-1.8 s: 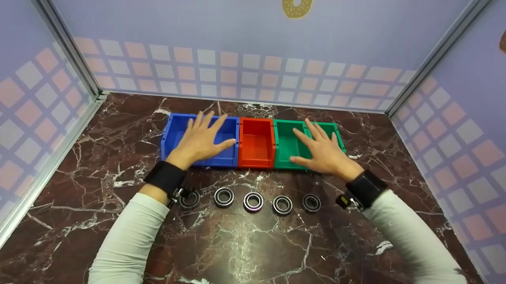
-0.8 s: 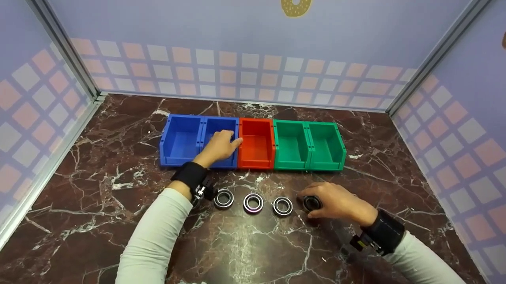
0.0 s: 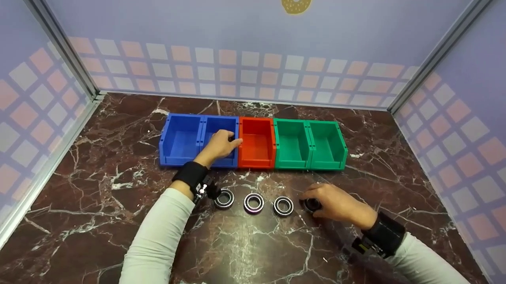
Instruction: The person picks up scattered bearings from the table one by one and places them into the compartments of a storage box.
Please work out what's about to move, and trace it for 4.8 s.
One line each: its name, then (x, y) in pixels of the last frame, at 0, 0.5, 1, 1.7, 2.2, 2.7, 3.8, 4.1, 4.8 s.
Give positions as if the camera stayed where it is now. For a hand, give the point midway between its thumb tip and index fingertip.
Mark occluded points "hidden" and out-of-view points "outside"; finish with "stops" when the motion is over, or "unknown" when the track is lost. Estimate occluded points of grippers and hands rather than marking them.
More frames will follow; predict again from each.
metal ball bearing: (312, 204) (312, 204) (312, 204) (312, 191) (316, 170) (320, 151) (325, 133) (325, 134) (322, 138)
right hand: (304, 204) (305, 205) (304, 204) (306, 191) (308, 170) (311, 151) (316, 132) (317, 133) (315, 138)

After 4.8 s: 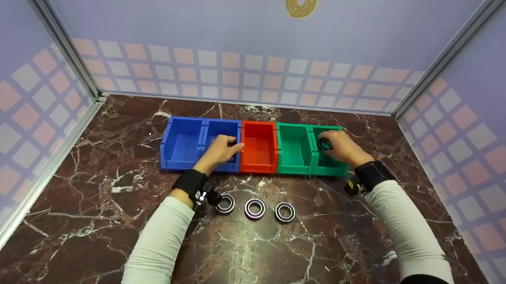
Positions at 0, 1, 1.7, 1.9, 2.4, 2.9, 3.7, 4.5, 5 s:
metal ball bearing: (325, 144) (322, 150) (323, 153) stops
right hand: (318, 143) (318, 148) (319, 150) (318, 151) (319, 151) (319, 152) (317, 144) (299, 167) (285, 196)

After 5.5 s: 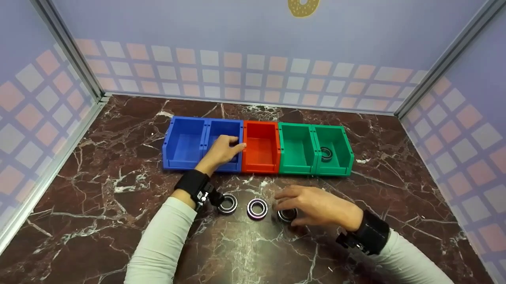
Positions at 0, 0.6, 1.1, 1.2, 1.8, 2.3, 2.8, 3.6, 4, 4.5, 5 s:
metal ball bearing: (287, 212) (287, 214) (287, 214) (287, 214) (286, 213) (287, 213) (286, 212) (289, 201) (292, 193) (295, 181) (295, 170)
right hand: (280, 215) (280, 221) (282, 218) (283, 218) (281, 216) (281, 216) (279, 215) (281, 204) (283, 196) (287, 184) (287, 173)

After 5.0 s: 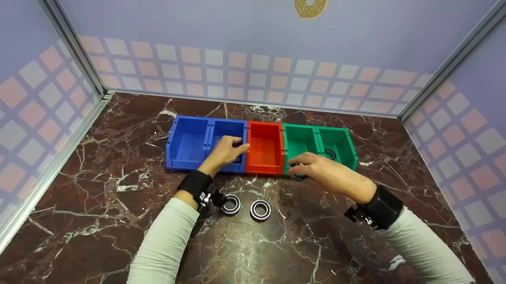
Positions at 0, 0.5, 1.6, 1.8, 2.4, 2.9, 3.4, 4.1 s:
metal ball bearing: (298, 171) (301, 165) (297, 155) (298, 153) (301, 147) (302, 146) (300, 147) (297, 149)
right hand: (291, 174) (293, 168) (289, 155) (289, 153) (294, 148) (295, 147) (293, 148) (291, 150)

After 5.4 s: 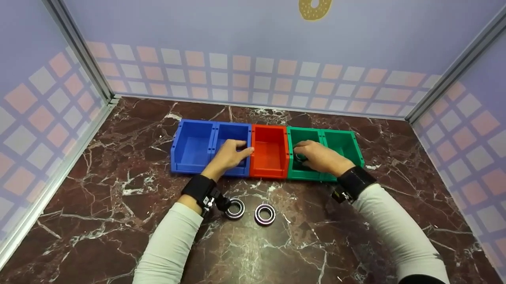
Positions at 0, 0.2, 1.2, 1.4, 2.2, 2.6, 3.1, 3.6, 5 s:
right hand: (296, 157) (296, 158) (297, 161) (297, 161) (297, 161) (298, 161) (296, 159) (296, 161) (264, 219)

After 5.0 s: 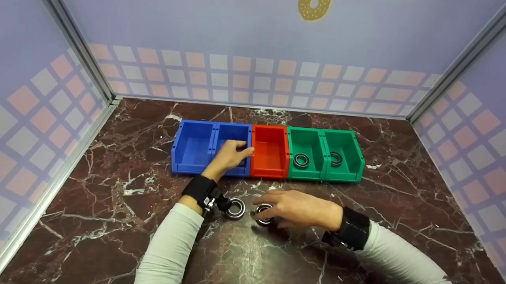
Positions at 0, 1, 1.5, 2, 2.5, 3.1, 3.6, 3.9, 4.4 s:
metal ball bearing: (265, 214) (263, 216) (263, 216) (263, 215) (263, 215) (264, 212) (266, 207) (266, 204) (268, 196)
right hand: (264, 219) (260, 220) (258, 219) (258, 219) (259, 218) (261, 213) (265, 208) (263, 205) (261, 197)

